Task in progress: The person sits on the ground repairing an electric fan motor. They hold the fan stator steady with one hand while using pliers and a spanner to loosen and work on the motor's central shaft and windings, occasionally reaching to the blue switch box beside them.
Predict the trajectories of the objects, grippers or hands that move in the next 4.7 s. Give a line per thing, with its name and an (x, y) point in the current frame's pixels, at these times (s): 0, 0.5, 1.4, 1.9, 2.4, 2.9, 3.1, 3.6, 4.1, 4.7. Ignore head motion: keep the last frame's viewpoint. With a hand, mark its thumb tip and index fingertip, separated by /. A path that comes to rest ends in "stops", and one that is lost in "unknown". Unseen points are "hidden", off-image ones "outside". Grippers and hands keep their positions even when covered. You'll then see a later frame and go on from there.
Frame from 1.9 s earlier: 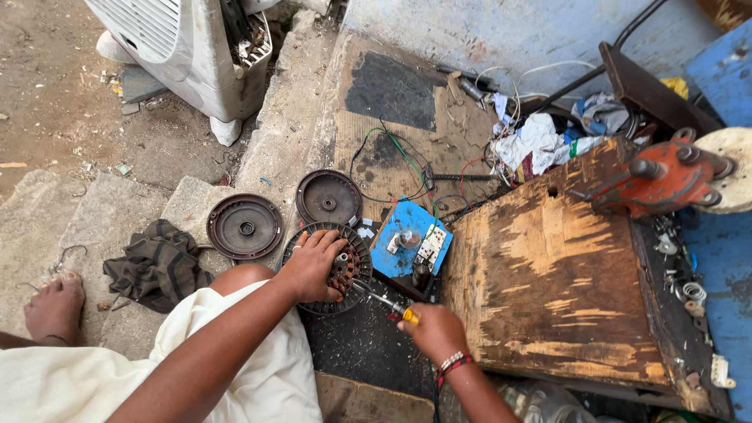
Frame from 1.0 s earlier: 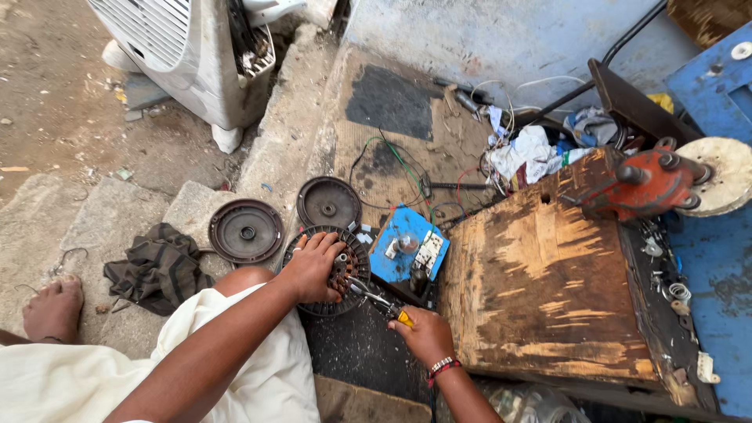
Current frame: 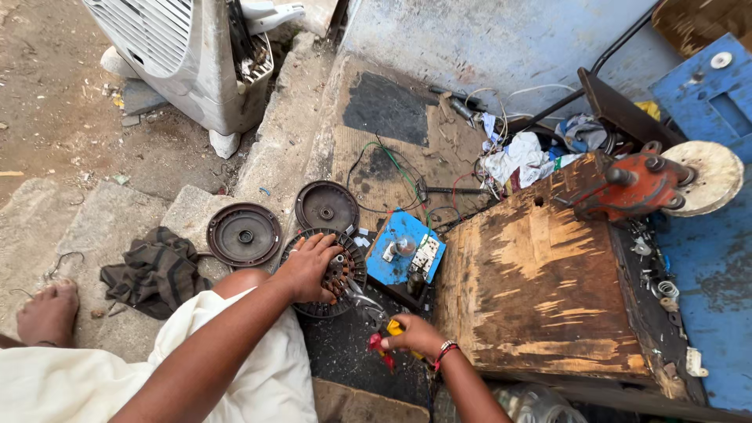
pliers with yellow and red handles: (383, 324) (377, 325) (393, 303) (390, 280) (384, 266) (387, 269) (379, 259) (346, 251) (348, 243) (373, 253)
left hand: (334, 301)/(346, 242) (332, 302)/(344, 243) (338, 311)/(342, 250) (348, 310)/(344, 247) (350, 294)/(345, 237) (358, 272)/(339, 234) (359, 302)/(337, 241) (348, 303)/(335, 247) stops
right hand: (377, 344)/(382, 331) (369, 344)/(371, 341) (393, 323)/(409, 312) (406, 297)/(409, 278) (402, 275)/(400, 257) (399, 278)/(410, 259) (387, 265)/(397, 244) (354, 252)/(356, 228) (342, 249)/(351, 220) (393, 261)/(404, 249)

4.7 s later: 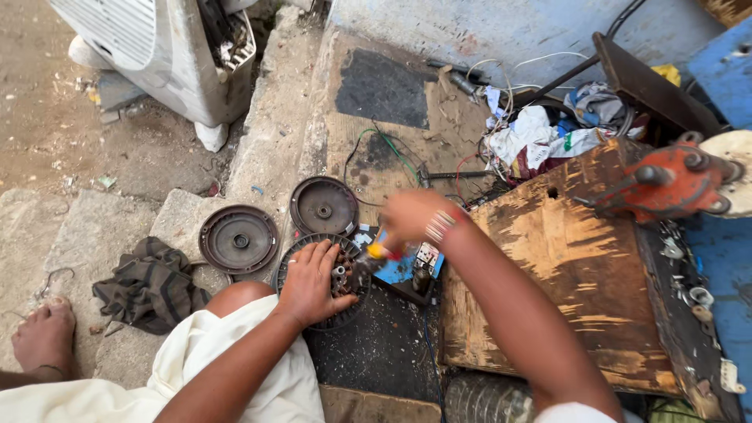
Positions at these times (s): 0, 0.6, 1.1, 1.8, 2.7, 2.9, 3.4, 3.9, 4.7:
pliers with yellow and red handles: (375, 251) (396, 316) (405, 286) (395, 253) (408, 294) (397, 270) (391, 254) (390, 315) (365, 241)
right hand: (396, 259)/(408, 245) (401, 333)/(406, 328) (418, 303)/(436, 284) (412, 264)/(422, 236) (413, 314)/(439, 301) (412, 282)/(427, 254) (411, 264)/(417, 235) (392, 332)/(405, 334) (385, 251)/(386, 226)

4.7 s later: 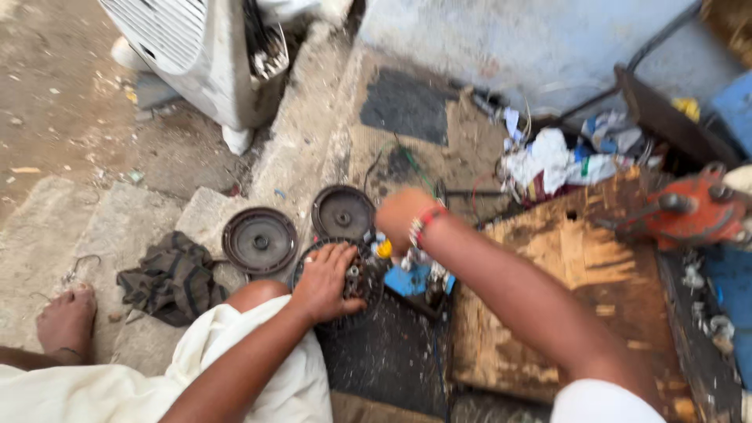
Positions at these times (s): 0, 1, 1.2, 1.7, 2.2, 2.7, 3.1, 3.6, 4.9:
pliers with yellow and red handles: (382, 251) (412, 282) (400, 255) (413, 282) (398, 336) (395, 330) (398, 324) (394, 318) (394, 325)
left hand: (364, 306)/(355, 244) (360, 308)/(351, 249) (361, 307)/(352, 249) (364, 314)/(359, 251) (357, 322)/(353, 250) (358, 315)/(352, 247) (360, 308)/(354, 246) (358, 318)/(350, 244) (352, 311)/(353, 248)
right hand: (400, 263)/(403, 238) (424, 294)/(443, 275) (411, 270)/(415, 244) (433, 295)/(445, 274) (396, 356)/(413, 353) (398, 345)/(413, 343) (397, 337)/(409, 328) (387, 335)/(398, 321) (384, 337)/(405, 343)

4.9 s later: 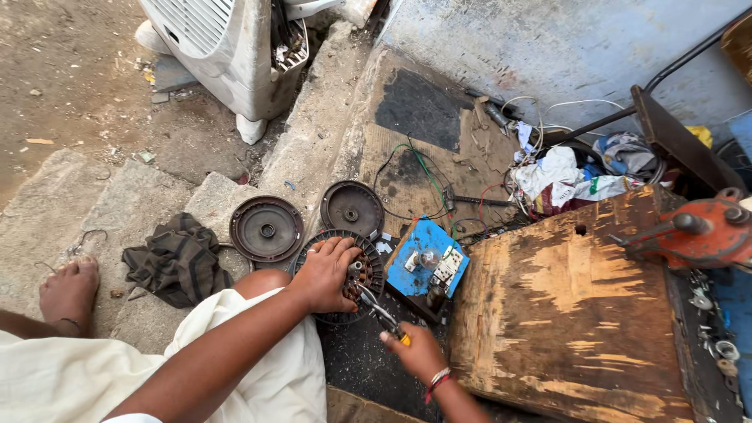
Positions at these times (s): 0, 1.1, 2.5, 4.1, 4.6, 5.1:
pliers with yellow and red handles: (394, 327) (370, 336) (390, 323) hidden hidden (368, 276)
right hand: (383, 338)/(403, 346) (353, 342)/(354, 340) (382, 333)/(406, 339) unknown

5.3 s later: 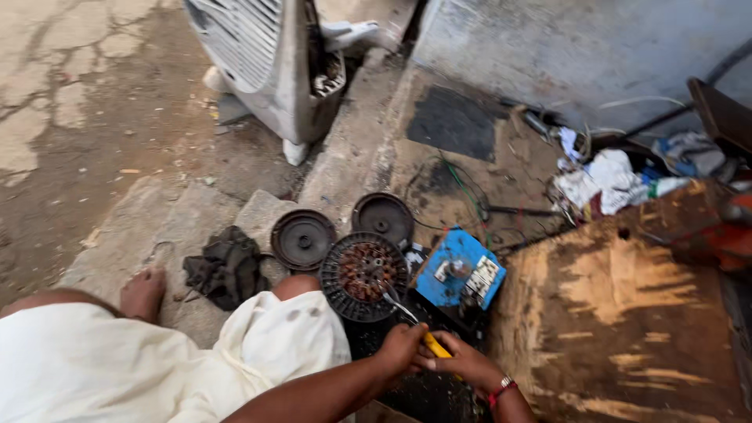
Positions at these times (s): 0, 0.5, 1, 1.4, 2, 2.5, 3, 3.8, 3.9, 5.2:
pliers with yellow and red handles: (425, 335) (422, 339) (425, 340) (423, 337) (424, 339) (448, 349) (436, 290) (452, 335) (445, 353) (434, 348)
left hand: (429, 318)/(433, 334) (420, 320)/(424, 338) (420, 322)/(431, 342) (417, 331)/(426, 345) (380, 311)/(377, 241) (386, 331)/(402, 273) (390, 332)/(406, 275) (391, 326)/(406, 265) (390, 326)/(405, 265) (382, 327)/(400, 269)
right hand: (426, 356)/(420, 333) (430, 341)/(404, 327) (428, 361)/(413, 335) (424, 354)/(410, 344) (428, 359)/(425, 340) (446, 366)/(463, 367) (448, 307)/(458, 288) (459, 356)/(477, 341) (446, 373)/(471, 370) (437, 363)/(450, 362)

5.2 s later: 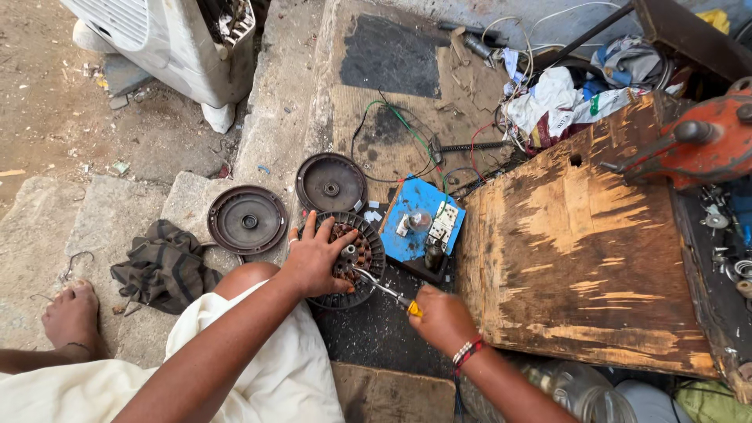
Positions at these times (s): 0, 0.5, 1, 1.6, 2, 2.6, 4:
pliers with yellow and red handles: (404, 303) (398, 308) (400, 296) (398, 261) (409, 273) (393, 268) (420, 295)
right hand: (409, 317)/(422, 313) (391, 323)/(406, 321) (393, 311)/(409, 310) (406, 281)/(415, 260) (407, 295)/(421, 281) (396, 288)/(410, 271) (430, 310)/(442, 301)

